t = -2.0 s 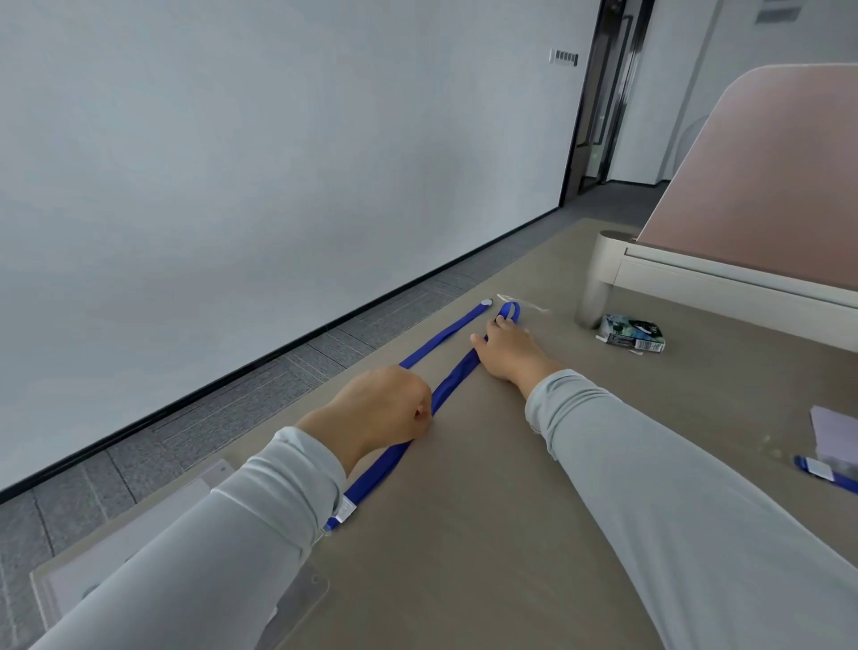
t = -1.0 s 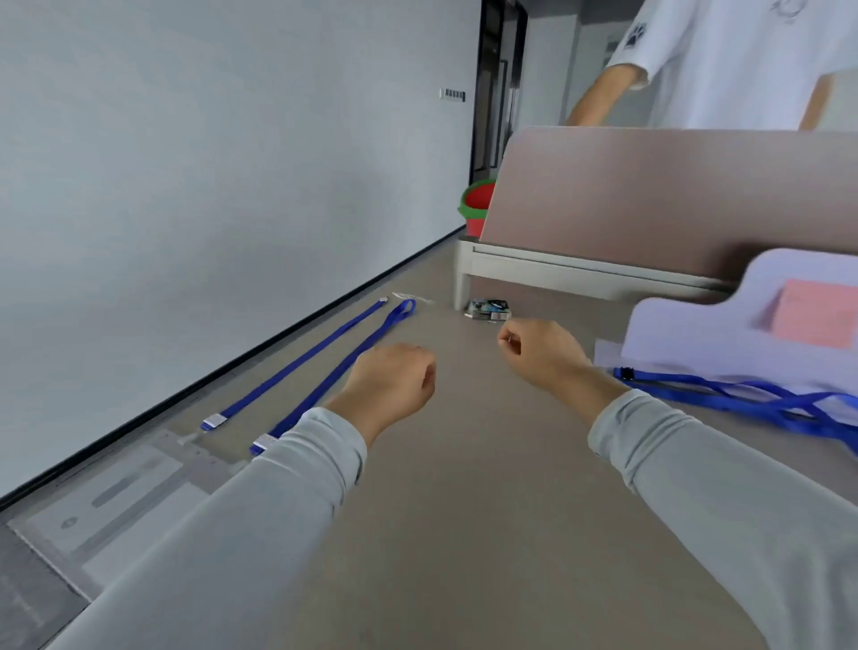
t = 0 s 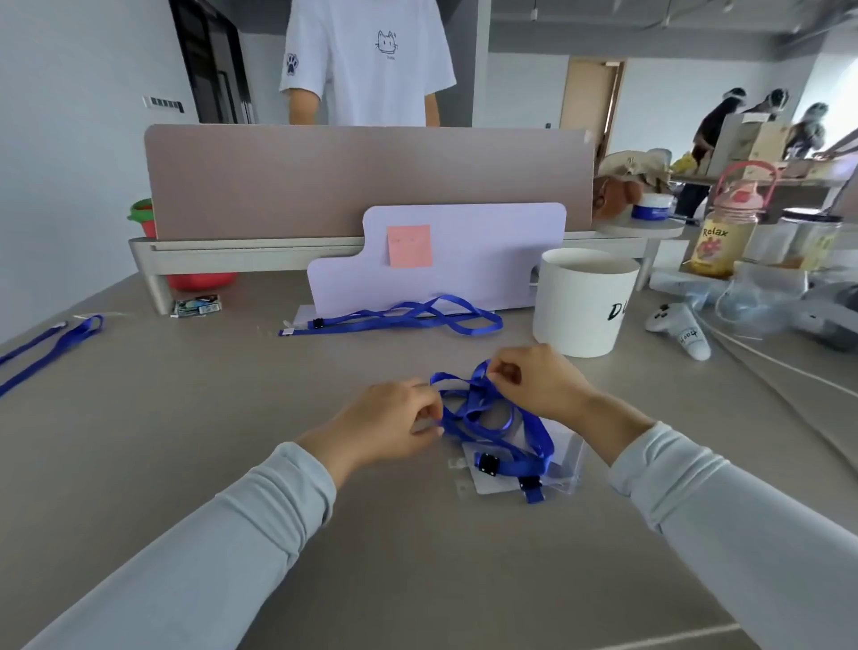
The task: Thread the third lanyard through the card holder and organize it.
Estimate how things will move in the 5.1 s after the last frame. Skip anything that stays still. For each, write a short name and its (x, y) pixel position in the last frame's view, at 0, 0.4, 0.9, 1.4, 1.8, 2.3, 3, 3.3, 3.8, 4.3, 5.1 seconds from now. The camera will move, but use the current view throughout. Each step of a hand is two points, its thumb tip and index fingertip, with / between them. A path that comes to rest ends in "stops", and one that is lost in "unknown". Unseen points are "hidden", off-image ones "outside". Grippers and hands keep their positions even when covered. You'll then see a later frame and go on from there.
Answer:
blue lanyard with black buckle: (480, 399) (475, 397) (493, 393) (530, 373) (502, 377) (490, 399) stops
clear card holder with white and blue card: (493, 469) (497, 473) (512, 417) (438, 376) (435, 339) (457, 370) (415, 378) (408, 378) (443, 350) (459, 343) (455, 340)
blue lanyard with black buckle: (526, 453) (526, 453) (536, 428) (515, 444) stops
left hand: (443, 422)/(439, 412) (462, 468)/(458, 457) (479, 386)/(468, 386) (460, 329)/(462, 321) (465, 330)/(461, 338) (463, 385)/(463, 382) (471, 382)/(467, 378) (468, 383)/(462, 379) (468, 372)/(466, 373) (469, 375)/(472, 367) (468, 370)/(465, 371)
right hand: (494, 372)/(492, 381) (485, 456)/(485, 449) (509, 391)/(500, 382) (524, 334)/(521, 329) (497, 330)/(511, 366) (492, 370)/(489, 376) (484, 376)/(479, 379) (482, 379)/(474, 380) (482, 374)/(475, 375) (480, 373)/(469, 373) (479, 373)/(465, 371)

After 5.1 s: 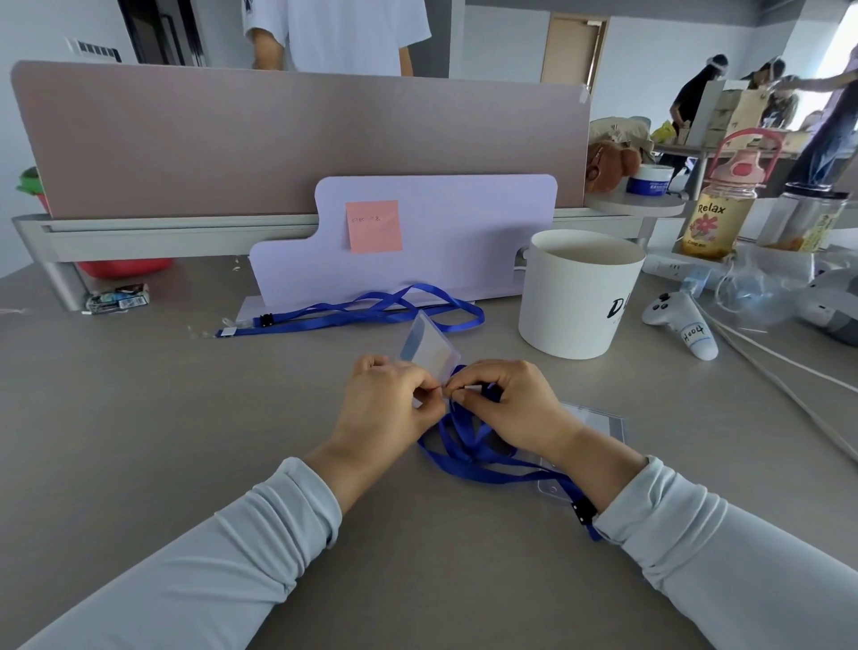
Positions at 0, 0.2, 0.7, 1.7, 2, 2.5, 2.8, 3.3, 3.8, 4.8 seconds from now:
blue lanyard with black buckle: (465, 422) (464, 423) (467, 420) (525, 400) (638, 355) (665, 351) (767, 335) outside outside (815, 333)
clear card holder with white and blue card: (428, 351) (425, 350) (438, 347) (419, 397) (505, 453) (507, 425) (535, 392) (715, 333) (613, 260) (585, 379)
blue lanyard with black buckle: (493, 474) (493, 474) (493, 474) (493, 474) (493, 474) (493, 474) (493, 474) (650, 422) (634, 479) (634, 479)
left hand: (444, 389)/(440, 389) (440, 388)/(444, 390) (426, 381)/(423, 385) (420, 322)/(407, 357) (587, 395)/(572, 358) (554, 364)/(554, 353) (593, 337)/(591, 337) (826, 302)/(838, 307) (704, 219)/(705, 233) (650, 319)/(652, 303)
right hand: (457, 392)/(440, 391) (456, 388)/(439, 386) (460, 379)/(448, 383) (533, 288)/(529, 302) (589, 234)/(583, 245) (658, 247)/(655, 258) (770, 230)/(767, 242) outside (704, 296)/(701, 277) (710, 346)/(734, 358)

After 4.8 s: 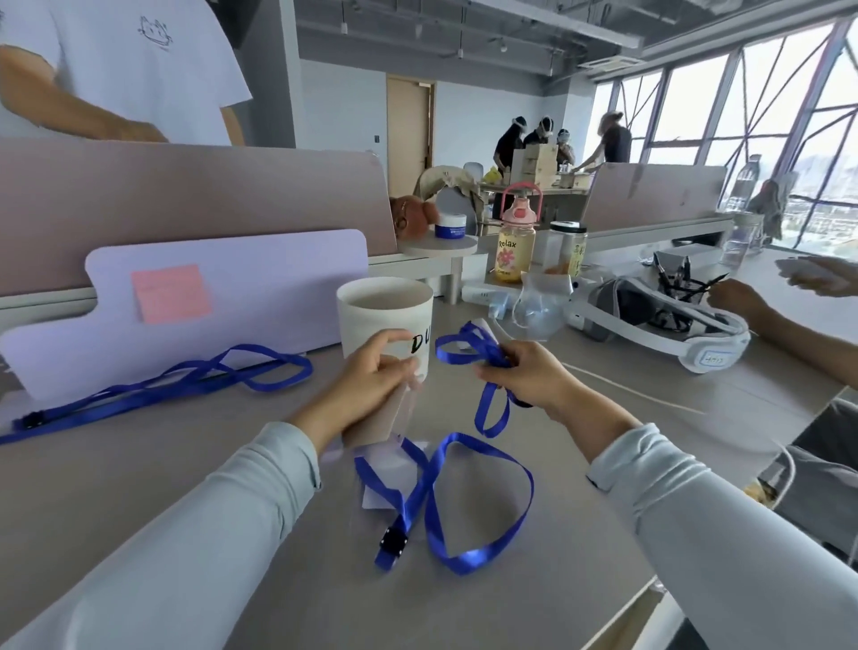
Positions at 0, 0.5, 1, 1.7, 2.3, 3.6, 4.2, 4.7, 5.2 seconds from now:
blue lanyard with black buckle: (483, 362) (486, 407) stops
clear card holder with white and blue card: (375, 420) (398, 415) (279, 421) outside outside (105, 457) (256, 425) (252, 432) (243, 435)
blue lanyard with white clasp and round stud: (161, 393) (161, 393) (161, 393) (161, 393) (120, 392) (194, 390) (303, 420) (298, 425) (280, 414)
left hand: (419, 357)/(422, 342) (410, 357)/(388, 371) (296, 367)/(278, 379) outside outside (159, 443)/(123, 424) (296, 421)/(269, 399) (287, 429)/(264, 407) (288, 418)/(259, 407)
right hand: (476, 369)/(492, 376) (497, 412)/(496, 383) (395, 378)/(381, 372) (113, 426)/(99, 432) outside/(3, 442) (211, 414)/(207, 429) (313, 411)/(315, 383) (304, 417)/(303, 375) (297, 427)/(294, 384)

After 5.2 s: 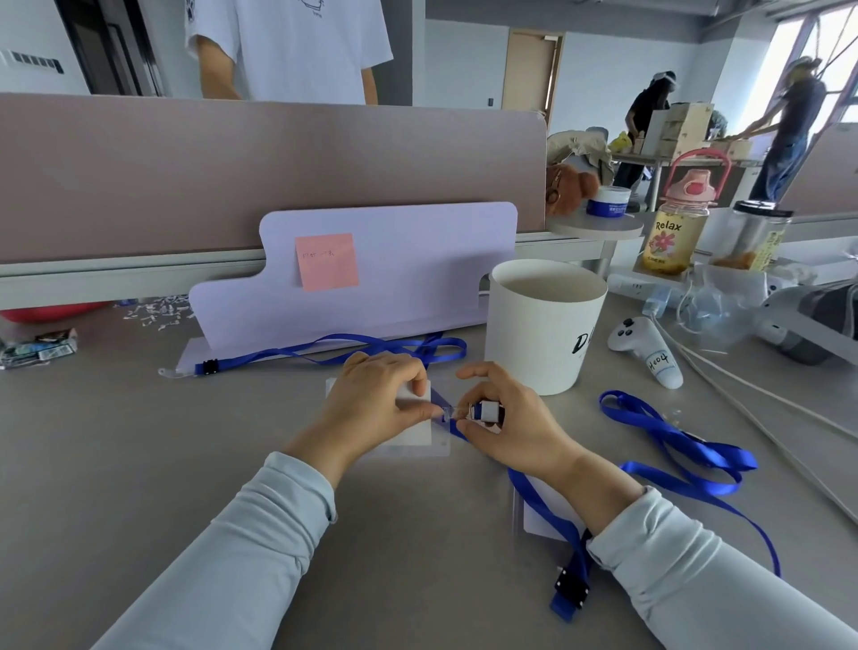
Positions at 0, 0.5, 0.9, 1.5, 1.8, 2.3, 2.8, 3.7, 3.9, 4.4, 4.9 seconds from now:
blue lanyard with black buckle: (681, 442) (681, 442) (681, 442) (681, 442) (681, 442) (681, 442) (681, 442) (645, 417) (654, 397) (576, 222) hidden
clear card holder with white and blue card: (399, 421) (407, 411) (402, 418) (398, 419) (398, 418) hidden hidden (494, 413) (481, 400) (455, 382) (441, 378)
blue lanyard with white clasp and round stud: (445, 409) (443, 403) (447, 402) (451, 411) (451, 414) (456, 418) (465, 405) (543, 354) (518, 337) (490, 315) (477, 359)
left hand: (442, 409)/(418, 394) (447, 411)/(420, 370) (456, 410)/(447, 402) (452, 396)/(453, 396) (448, 397)/(450, 402) (446, 404)/(449, 413) (455, 383)/(455, 386) (544, 353)/(528, 357) (521, 326)/(506, 338) (484, 299)/(471, 312) (474, 296)/(460, 304)
right hand: (453, 421)/(453, 375) (456, 413)/(456, 389) (454, 415)/(458, 400) (462, 415)/(451, 414) (461, 416)/(453, 416) (470, 419)/(459, 423) (474, 382)/(467, 386) (668, 438)/(654, 438) (662, 391)/(642, 382) (599, 225)/(579, 189) (550, 270)/(532, 246)

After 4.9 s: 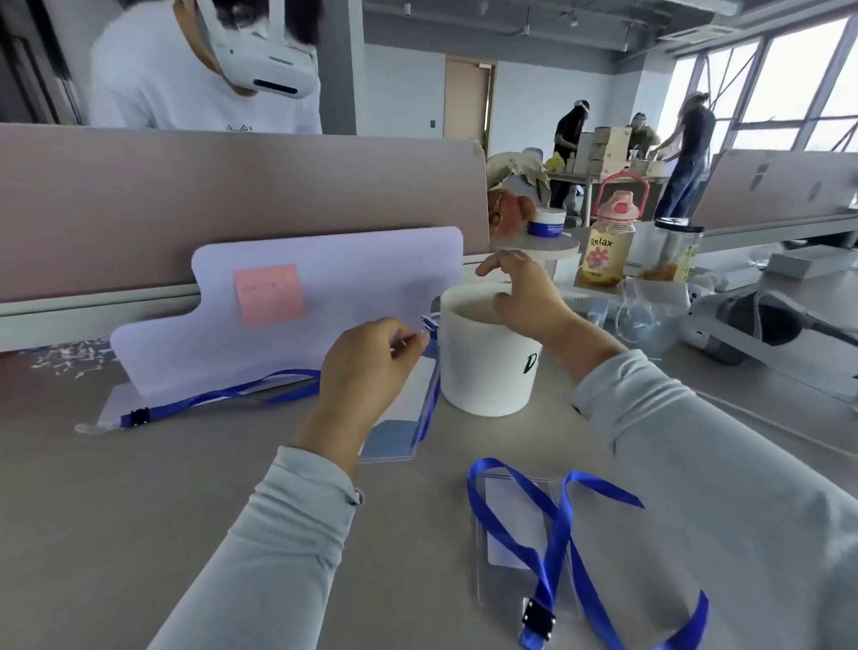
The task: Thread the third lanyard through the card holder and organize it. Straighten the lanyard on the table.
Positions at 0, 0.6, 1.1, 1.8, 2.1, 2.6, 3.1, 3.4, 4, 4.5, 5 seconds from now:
clear card holder with white and blue card: (397, 413) (124, 585) hidden hidden hidden hidden hidden hidden hidden hidden hidden
blue lanyard with white clasp and round stud: (432, 389) (346, 433) (37, 501) outside outside outside outside outside outside outside outside
left hand: (425, 327)/(412, 335) (237, 404)/(231, 426) outside unknown
right hand: (497, 295)/(479, 272) (299, 395)/(305, 402) outside outside outside outside outside outside outside outside outside

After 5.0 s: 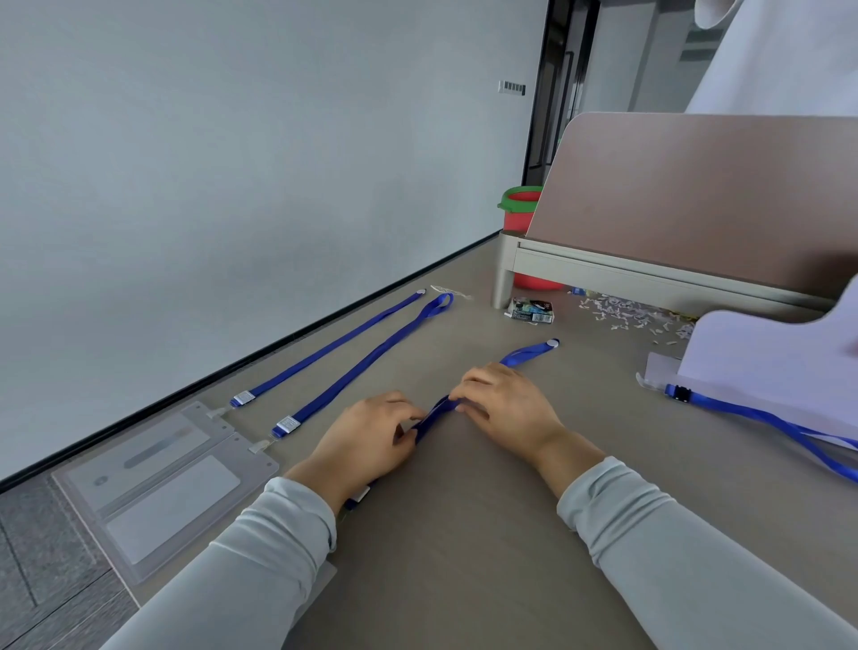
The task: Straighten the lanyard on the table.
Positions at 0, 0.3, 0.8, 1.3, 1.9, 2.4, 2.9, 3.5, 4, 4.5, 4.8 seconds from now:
blue lanyard with white clasp and round stud: (448, 403) (447, 396) (443, 396) (437, 389) (448, 401) (445, 407) (468, 389) (440, 407) (437, 413) stops
left hand: (418, 425)/(436, 407) (412, 422)/(431, 405) (406, 414)/(433, 395) (417, 418)/(438, 403) (410, 414)/(438, 405) (432, 398)/(448, 401) (476, 385)/(481, 379) (393, 436)/(392, 422) (376, 482)/(388, 460) stops
right hand: (462, 406)/(454, 399) (457, 406)/(442, 396) (467, 401)/(440, 386) (465, 402)/(433, 385) (477, 385)/(473, 378) (492, 366)/(504, 348) (490, 356)/(496, 352) (472, 357)/(469, 361) (476, 379)/(468, 384) (465, 380)/(444, 379) (470, 377)/(458, 382)

